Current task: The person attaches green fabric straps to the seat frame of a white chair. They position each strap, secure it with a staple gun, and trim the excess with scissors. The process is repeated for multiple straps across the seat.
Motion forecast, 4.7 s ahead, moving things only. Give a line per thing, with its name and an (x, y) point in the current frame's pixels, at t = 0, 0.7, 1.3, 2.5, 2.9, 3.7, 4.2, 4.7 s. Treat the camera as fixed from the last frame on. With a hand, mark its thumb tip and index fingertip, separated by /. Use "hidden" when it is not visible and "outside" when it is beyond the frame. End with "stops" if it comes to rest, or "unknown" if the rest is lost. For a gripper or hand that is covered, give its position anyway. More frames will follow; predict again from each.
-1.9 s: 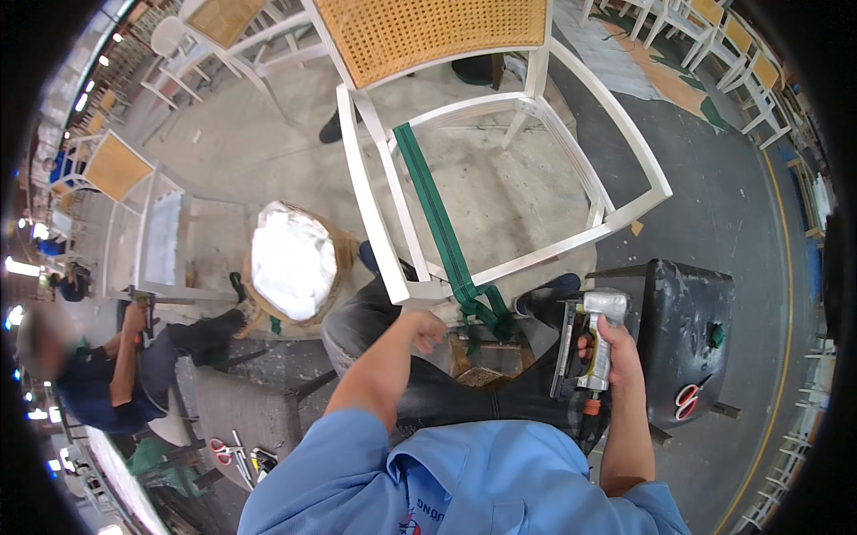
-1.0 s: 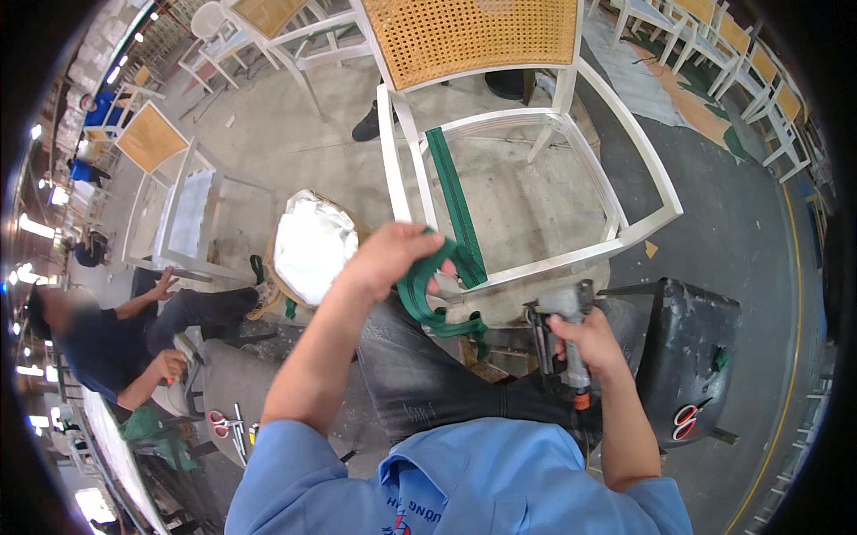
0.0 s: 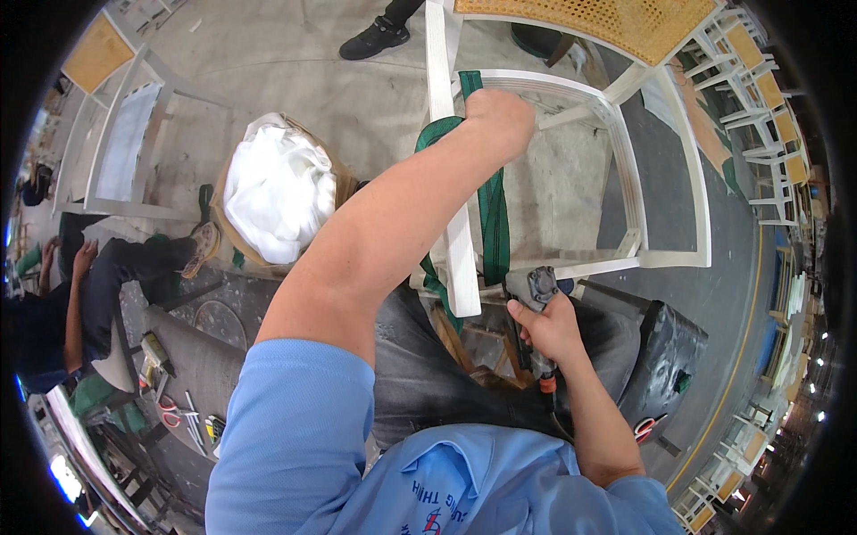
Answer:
pneumatic staple gun: (536, 318) (525, 316) (669, 430) (671, 384) stops
red and white handled scissors: (647, 428) (647, 428) hidden (644, 429) (636, 431) (558, 306) (560, 291) (546, 282)
long green webbing strap: (479, 167) (479, 166) (480, 157) (474, 275) (476, 277) (458, 240) (460, 237) (464, 234)
left hand: (505, 130)/(506, 129) (503, 128)/(503, 124) (508, 147)/(504, 136) (500, 286)/(461, 267) (499, 298)/(489, 288) (473, 218)/(483, 227) stops
right hand: (510, 303)/(516, 301) (499, 306)/(508, 297) (686, 410)/(678, 410) (636, 418)/(646, 420) (636, 420)/(644, 419) (550, 310)/(553, 281) (560, 300)/(556, 272) (547, 285)/(537, 266)

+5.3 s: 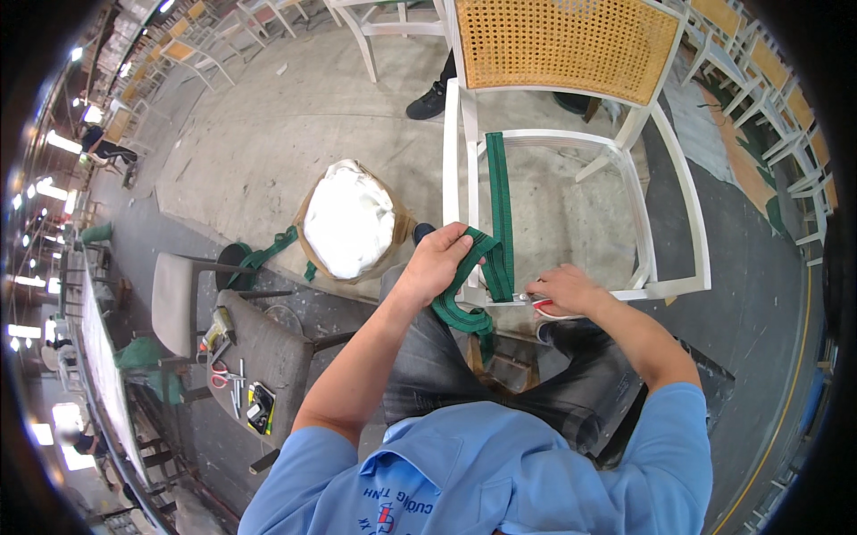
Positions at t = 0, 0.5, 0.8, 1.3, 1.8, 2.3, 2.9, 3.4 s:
white armchair with cane back: (557, 136) (557, 136) (557, 136) (557, 136) (557, 136) (550, 132) (552, 148) (551, 155)
red and white handled scissors: (537, 301) (574, 307) (672, 421) (671, 459) stops
long green webbing strap: (471, 251) (447, 294) (443, 278) (562, 312) (653, 327) (656, 309) (640, 342) (627, 361)
left hand: (470, 237)/(481, 241) (458, 235)/(467, 226) (454, 233)/(463, 219) (552, 331)/(566, 304) (450, 257)/(427, 225) (456, 268)/(429, 234) (420, 259)/(405, 222) (398, 247)/(385, 208)
right hand: (542, 309)/(536, 293) (561, 318)/(571, 294) (674, 411)/(683, 421) (642, 367)/(622, 361) (717, 282)/(709, 279) (706, 275)/(705, 274) (682, 308)/(688, 302) (661, 334)/(666, 323)

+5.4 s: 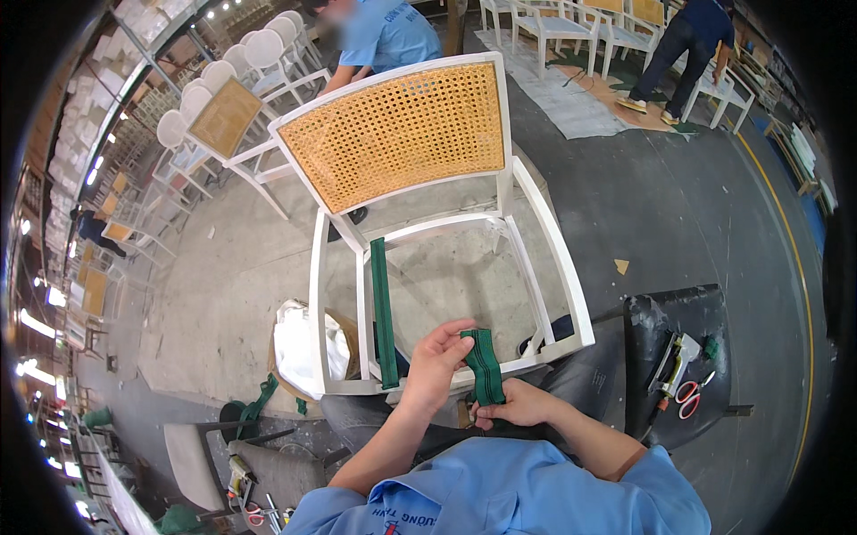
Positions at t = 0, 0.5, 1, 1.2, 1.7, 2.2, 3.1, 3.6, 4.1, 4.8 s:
long green webbing strap: (483, 368) (490, 355) (486, 355) (488, 353) (495, 352) (474, 369) (501, 286) (502, 276) (505, 288) (506, 289)
left hand: (469, 340)/(471, 322) (479, 342)/(481, 335) (478, 341)/(480, 343) (485, 341)/(481, 337) (491, 334)/(487, 326) (477, 356)/(471, 350) (483, 218)/(479, 218) (486, 216)/(481, 214) (487, 216)/(482, 214) (485, 239)/(485, 216)
right hand: (482, 414)/(479, 406) (498, 339)/(499, 330) (500, 341)/(499, 331) (502, 337)/(501, 329) (508, 327)/(509, 321) (491, 349)/(490, 344) (507, 318)/(521, 294) (507, 254)/(506, 242) (500, 231)/(492, 218) (500, 229)/(494, 219)

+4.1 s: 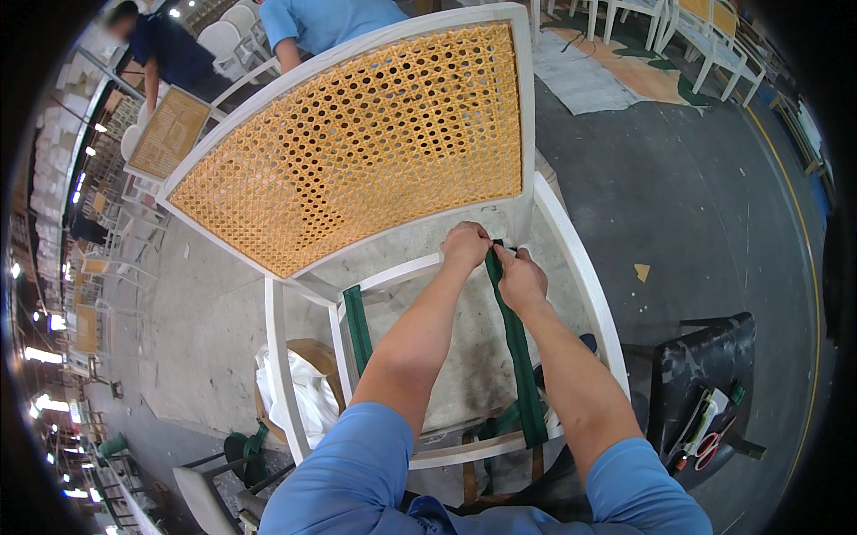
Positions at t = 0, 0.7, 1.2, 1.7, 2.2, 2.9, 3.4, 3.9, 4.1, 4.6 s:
pneumatic staple gun: (700, 423) (700, 423) (700, 423) (700, 423) (696, 418) (656, 352) (532, 270) stops
left hand: (490, 244)/(484, 241) (489, 279)/(488, 247) (487, 281)/(491, 243) (478, 274)/(484, 244) (474, 281)/(486, 244) (484, 280)/(493, 244) (493, 273)/(497, 244) stops
right hand: (509, 268)/(498, 250) (508, 265)/(500, 250) (493, 336)/(493, 319) (709, 436)/(704, 445) (698, 417)/(707, 420) (646, 338)/(644, 327) (499, 244)/(511, 249) stops

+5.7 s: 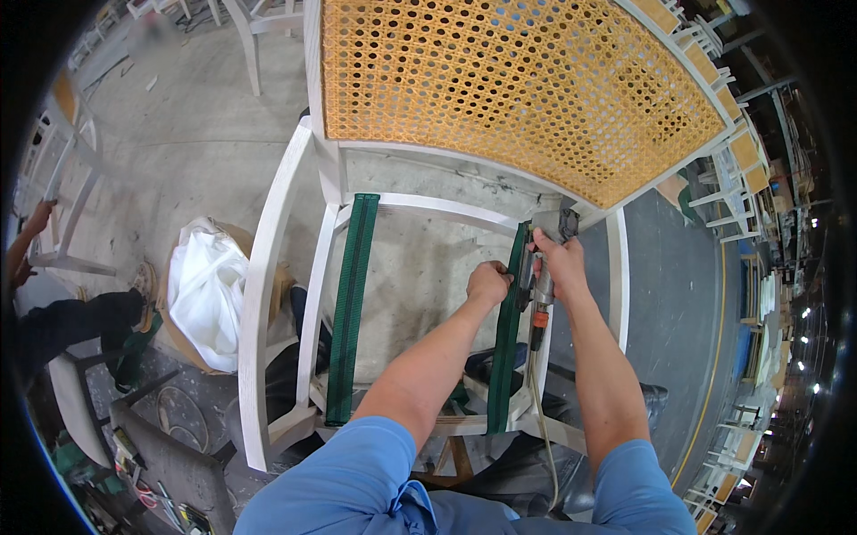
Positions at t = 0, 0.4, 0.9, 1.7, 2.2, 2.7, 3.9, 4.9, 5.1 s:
pneumatic staple gun: (544, 263) (542, 264) (545, 267) (669, 461) (614, 436) (633, 469) (511, 444) (635, 419) (655, 412)
long green webbing strap: (506, 332) (507, 332) (507, 332) (478, 361) (449, 357) (453, 362) (485, 340) stops
left hand: (512, 278)/(506, 274) (511, 278)/(504, 276) (515, 281)/(507, 277) (477, 400)/(489, 407) (442, 403)/(448, 409) (442, 409)/(444, 414) (496, 524)/(496, 486) (165, 488)/(159, 480) (163, 484)/(160, 481)
right hand: (535, 230)/(538, 237) (532, 233)/(534, 241) (536, 236)/(540, 242) (694, 450)/(683, 445) (639, 426)/(630, 425) (655, 460)/(651, 451) (558, 366)/(515, 400) (667, 404)/(661, 390) (668, 414)/(667, 391)

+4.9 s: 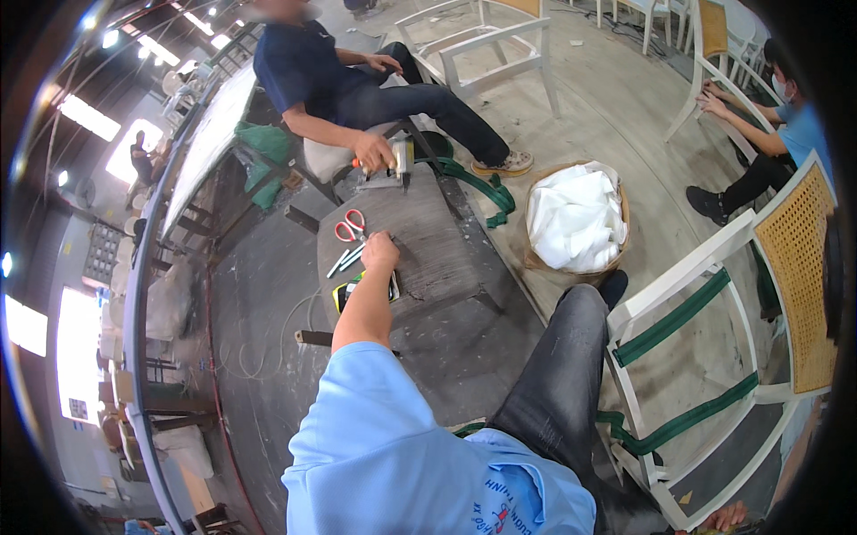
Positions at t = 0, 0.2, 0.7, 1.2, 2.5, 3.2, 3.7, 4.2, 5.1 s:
pneumatic staple gun: (725, 519) (729, 528) (736, 513) (716, 517) (691, 525) (697, 524) (701, 509) outside outside
strip of metal staples: (394, 241) (391, 238) (398, 237) (401, 256) outside hidden hidden hidden hidden
left hand: (388, 243)/(388, 235) (392, 240)/(389, 236) (391, 222)/(383, 218) (393, 262)/(386, 252) outside outside/(665, 513) (690, 529)/(701, 506) (655, 501)/(660, 491) (641, 396)/(623, 393)

